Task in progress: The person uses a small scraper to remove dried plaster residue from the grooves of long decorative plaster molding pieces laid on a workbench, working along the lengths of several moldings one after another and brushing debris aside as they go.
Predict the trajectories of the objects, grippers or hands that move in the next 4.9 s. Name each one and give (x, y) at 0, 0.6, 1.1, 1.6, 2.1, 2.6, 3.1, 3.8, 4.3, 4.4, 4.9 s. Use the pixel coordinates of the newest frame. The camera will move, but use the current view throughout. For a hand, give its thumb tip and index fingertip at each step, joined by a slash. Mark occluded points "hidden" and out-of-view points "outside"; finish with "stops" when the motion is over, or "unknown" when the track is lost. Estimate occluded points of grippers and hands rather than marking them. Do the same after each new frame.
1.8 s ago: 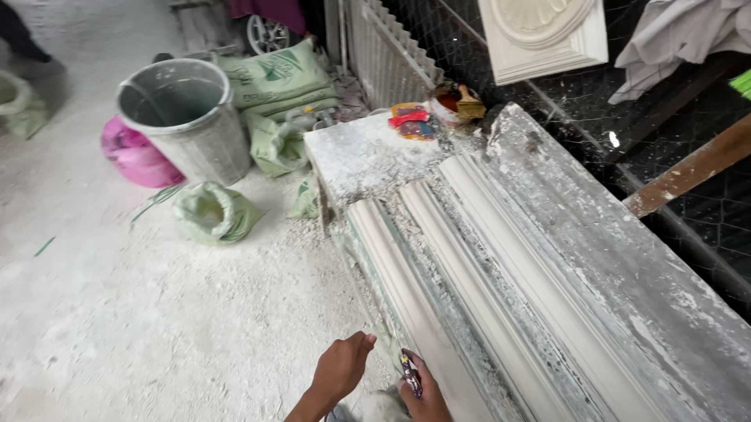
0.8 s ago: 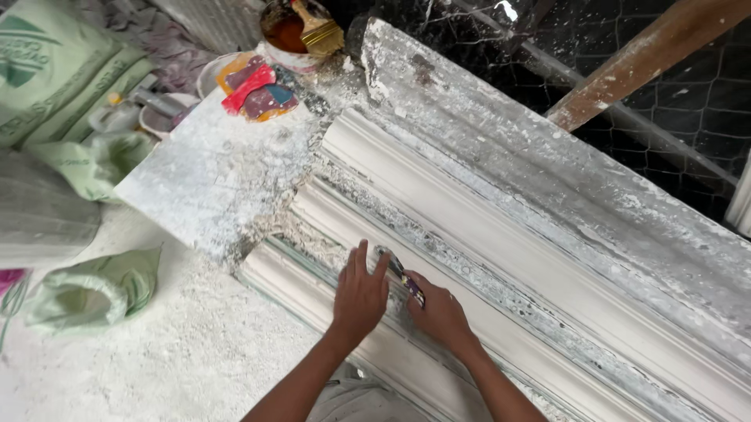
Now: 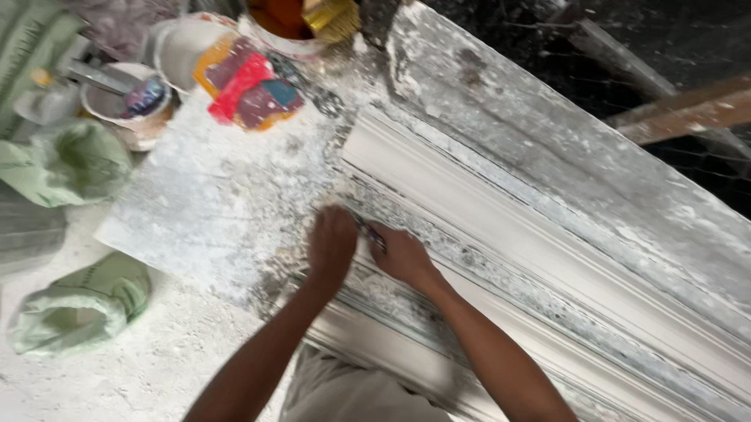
small scraper with patterned handle: (368, 231) (380, 238) (384, 237) (389, 245) (385, 236) (357, 215) (327, 208) (348, 205) (413, 251) (384, 236) (394, 248)
left hand: (339, 233)/(339, 218) (360, 242)/(358, 229) (356, 243)/(359, 230) (358, 243)/(365, 228) (335, 232)/(317, 205) (342, 248)/(327, 219) (323, 242)/(321, 217) (340, 209)/(344, 200) (401, 256)/(408, 250) (370, 234)/(384, 232) (366, 241)/(392, 242)
right hand: (375, 248)/(370, 226) (391, 258)/(386, 237) (393, 258)/(387, 231) (399, 264)/(392, 234) (378, 243)/(377, 226) (361, 232)/(361, 218) (329, 215)/(324, 213) (500, 345)/(516, 330) stops

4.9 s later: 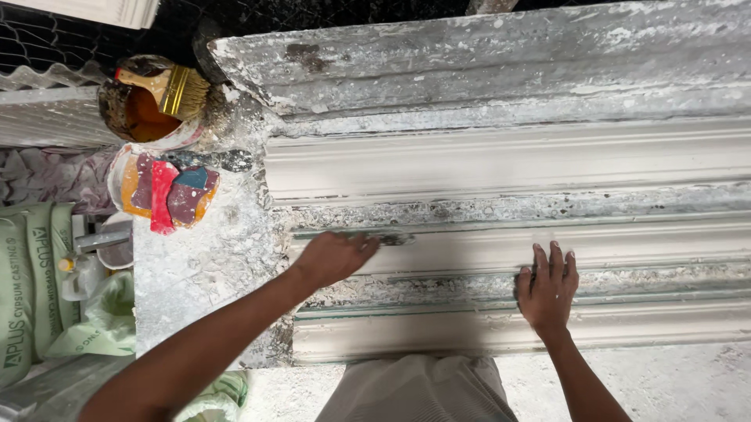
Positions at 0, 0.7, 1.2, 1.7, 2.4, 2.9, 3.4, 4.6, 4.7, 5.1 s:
small scraper with patterned handle: (378, 240) (366, 240) (428, 238) (434, 232) (493, 223) (386, 241) (403, 240) (466, 235) (461, 232) (440, 218)
left hand: (349, 249)/(373, 236) (338, 247)/(360, 236) (406, 252)/(423, 236) (422, 245)/(422, 225) (475, 236)/(486, 221) (353, 252)/(390, 238) (371, 256)/(398, 242) (455, 251)/(463, 233) (451, 243)/(452, 233) (432, 230)/(436, 211)
right hand: (526, 269)/(537, 247) (527, 270)/(536, 248) (527, 270)/(536, 248) (526, 271)/(536, 249) (578, 275)/(601, 252) (571, 277)/(598, 254) (572, 275)/(601, 251) (553, 273)/(585, 250) (547, 274)/(578, 250) (609, 258)/(632, 237)

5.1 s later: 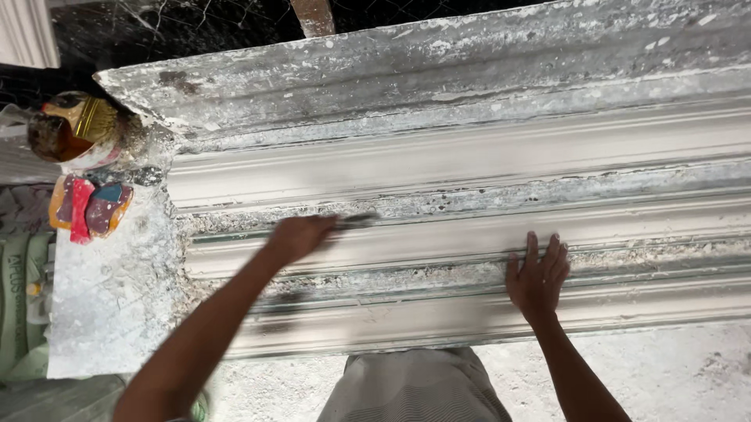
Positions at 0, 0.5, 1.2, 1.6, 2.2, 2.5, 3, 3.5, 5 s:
small scraper with patterned handle: (343, 223) (372, 222) (354, 226) (351, 225) (373, 218) (404, 226) (342, 227) (392, 227) (436, 227)
left hand: (333, 234)/(340, 217) (349, 228)/(358, 219) (330, 232)/(346, 220) (336, 233)/(349, 218) (354, 227)/(367, 213) (386, 236)/(402, 224) (326, 241)/(342, 225) (366, 234)/(389, 221) (428, 237)/(430, 230)

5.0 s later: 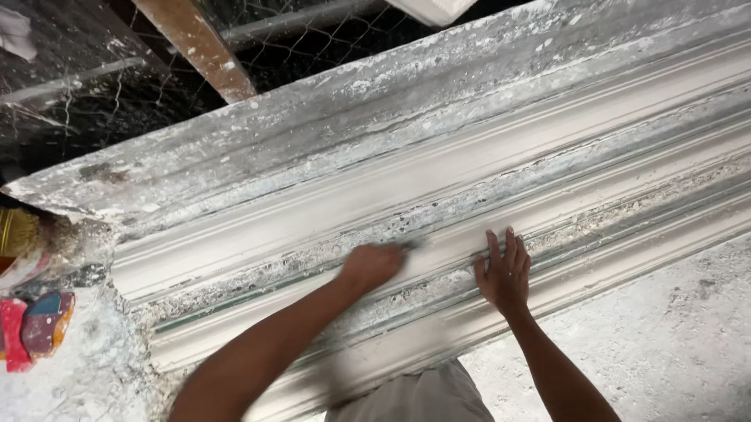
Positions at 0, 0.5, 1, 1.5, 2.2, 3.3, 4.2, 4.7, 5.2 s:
small scraper with patterned handle: (402, 249) (362, 263) (462, 218) (420, 226) (466, 226) (471, 219) (497, 200) (571, 177) (514, 207)
left hand: (397, 260)/(398, 253) (336, 282)/(353, 263) (452, 230)/(451, 225) (421, 236)/(408, 234) (445, 245)/(468, 228) (469, 229)/(471, 214) (492, 211)/(484, 200) (564, 191)/(561, 182) (498, 227)/(508, 205)
right hand: (480, 257)/(491, 232) (477, 257)/(487, 232) (476, 270)/(481, 242) (561, 226)/(570, 200) (582, 227)/(584, 204) (584, 229)/(584, 206) (581, 228)/(580, 205) (592, 230)/(587, 213) (668, 184)/(662, 175)

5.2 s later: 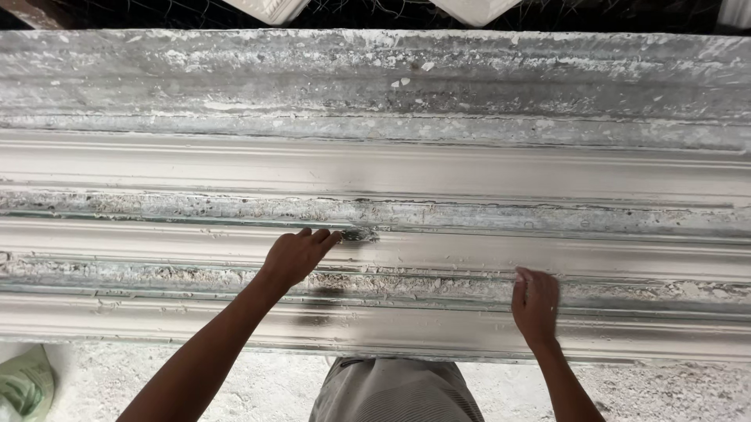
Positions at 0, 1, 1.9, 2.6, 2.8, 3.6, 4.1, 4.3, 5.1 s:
small scraper with patterned handle: (344, 237) (314, 224) (364, 226) (378, 223) (453, 232) (454, 234) (387, 240) (520, 246) (481, 232)
left hand: (317, 249)/(337, 232) (305, 233)/(312, 218) (351, 232)/(353, 220) (372, 230)/(371, 220) (440, 241)/(446, 220) (437, 238)/(455, 228) (357, 245)/(386, 236) (498, 250)/(507, 241) (464, 241)/(471, 229)
right hand: (517, 279)/(519, 267) (525, 277)/(536, 256) (525, 276)/(537, 255) (520, 275)/(535, 254) (523, 276)/(535, 255) (517, 277)/(531, 256) (513, 276)/(544, 258) stops

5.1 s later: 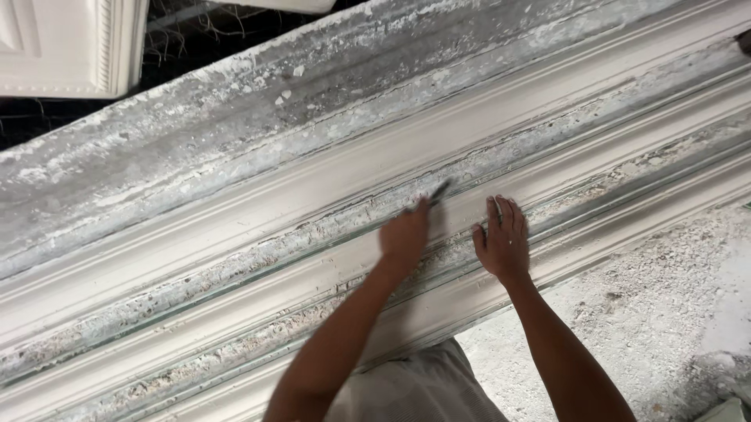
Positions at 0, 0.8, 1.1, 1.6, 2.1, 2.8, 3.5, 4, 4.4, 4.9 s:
small scraper with patterned handle: (431, 202) (449, 192) (448, 195) (479, 183) (407, 228) (406, 226) (476, 199) (454, 206) (517, 179) (595, 151)
left hand: (419, 217)/(421, 203) (435, 213)/(439, 187) (437, 210)/(437, 196) (468, 199)/(468, 178) (377, 250)/(407, 228) (391, 238)/(412, 218) (464, 214)/(475, 196) (440, 220)/(453, 200) (497, 198)/(508, 176) (581, 167)/(575, 160)
right hand: (477, 225)/(491, 198) (470, 231)/(485, 203) (512, 229)/(512, 202) (580, 191)/(586, 162) (582, 190)/(588, 163) (578, 193)/(586, 165) (574, 196)/(587, 165) stops

